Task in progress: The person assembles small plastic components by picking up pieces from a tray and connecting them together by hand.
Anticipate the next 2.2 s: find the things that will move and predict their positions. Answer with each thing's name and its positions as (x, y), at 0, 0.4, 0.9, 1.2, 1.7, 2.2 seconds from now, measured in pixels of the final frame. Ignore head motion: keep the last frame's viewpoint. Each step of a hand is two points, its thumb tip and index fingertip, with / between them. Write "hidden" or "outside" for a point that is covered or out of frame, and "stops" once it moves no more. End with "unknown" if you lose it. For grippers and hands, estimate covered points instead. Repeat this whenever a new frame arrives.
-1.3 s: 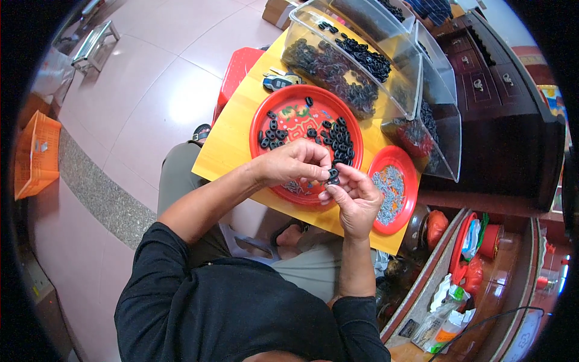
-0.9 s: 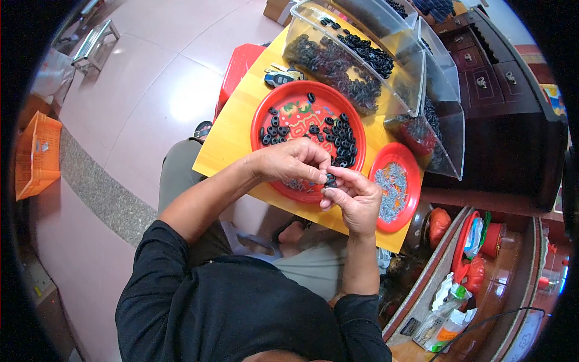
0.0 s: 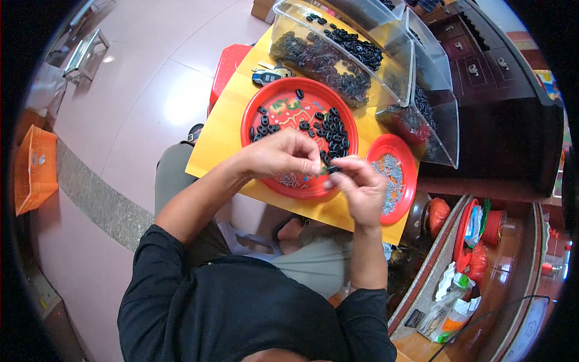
black plastic ring assembly: (333, 169) (448, 120) hidden hidden hidden hidden
small black plastic ring: hidden hidden hidden (314, 131) (335, 160) (333, 165)
left hand: (321, 171)/(313, 173) (281, 104)/(278, 108) (291, 123)/(285, 122) (301, 167)/(299, 163) (304, 172)/(300, 167) (305, 163)/(306, 157)
right hand: (334, 174)/(336, 162) (446, 120)/(451, 114) (318, 135)/(322, 130) (316, 135)/(321, 132) (337, 160)/(340, 159) (334, 169)/(335, 162)

